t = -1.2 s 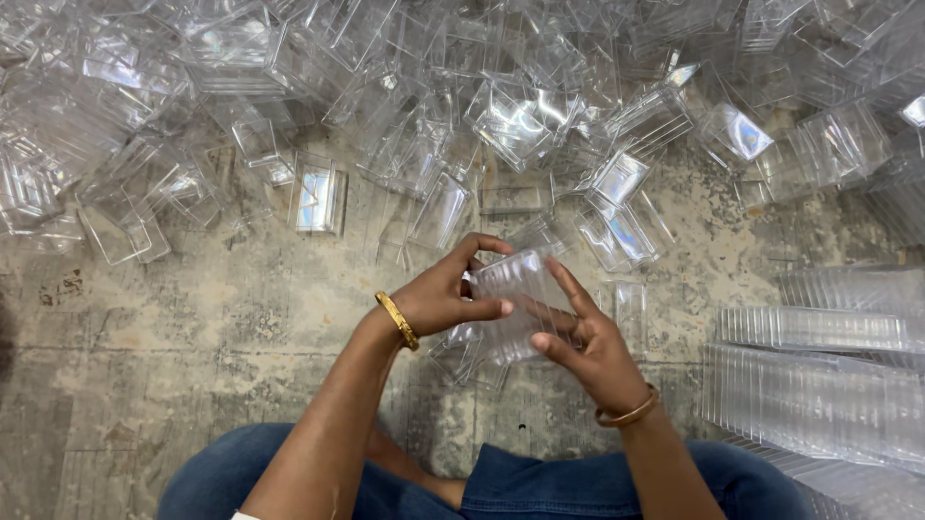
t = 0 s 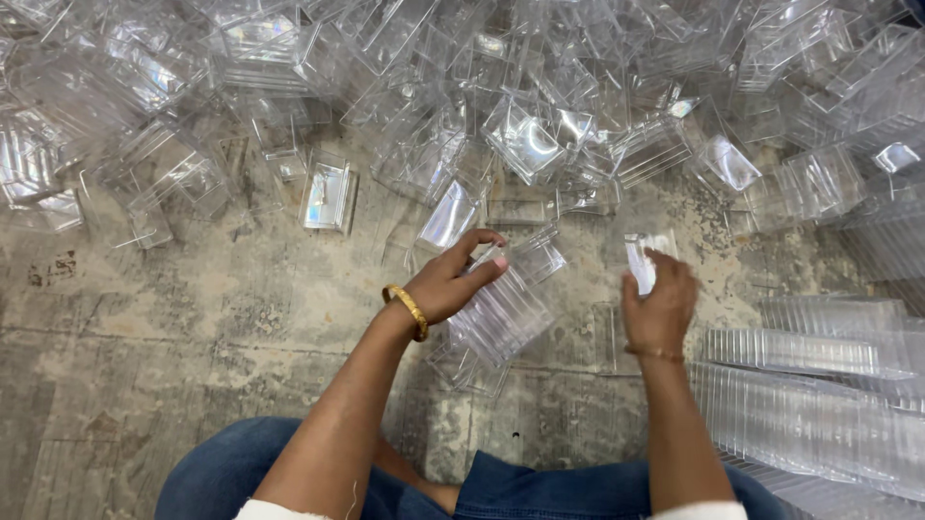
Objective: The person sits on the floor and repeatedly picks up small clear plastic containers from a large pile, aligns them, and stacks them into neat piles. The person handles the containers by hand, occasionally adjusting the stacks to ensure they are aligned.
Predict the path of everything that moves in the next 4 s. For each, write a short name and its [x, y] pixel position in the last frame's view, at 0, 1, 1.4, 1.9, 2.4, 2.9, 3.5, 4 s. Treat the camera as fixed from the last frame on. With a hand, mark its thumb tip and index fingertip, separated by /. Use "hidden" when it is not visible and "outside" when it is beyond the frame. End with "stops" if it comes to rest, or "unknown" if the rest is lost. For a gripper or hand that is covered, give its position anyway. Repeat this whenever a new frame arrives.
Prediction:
stack of clear plastic containers: [499, 313] [497, 349] [503, 353] [490, 341] [468, 284] [454, 352] [438, 371] [445, 396]
small clear plastic container: [650, 260] [599, 230] stops
small clear plastic container: [617, 339] [617, 316] [550, 312] hidden hidden hidden hidden hidden
small clear plastic container: [471, 368] [471, 368] [471, 368] [471, 368] [471, 368] [575, 393] [541, 378] [529, 388]
left hand: [505, 264]/[499, 244] [517, 288]/[513, 277] [520, 285]/[520, 258] [515, 264]/[513, 259] [455, 203]/[451, 202] [497, 287]/[493, 279] [475, 306]/[474, 295] [485, 332]/[512, 297]
right hand: [625, 272]/[648, 245] [592, 310]/[628, 264] [570, 307]/[568, 302] [556, 335]/[537, 305] [430, 389]/[473, 317] [596, 376]/[611, 352] [540, 365]/[536, 350] [554, 409]/[535, 398]

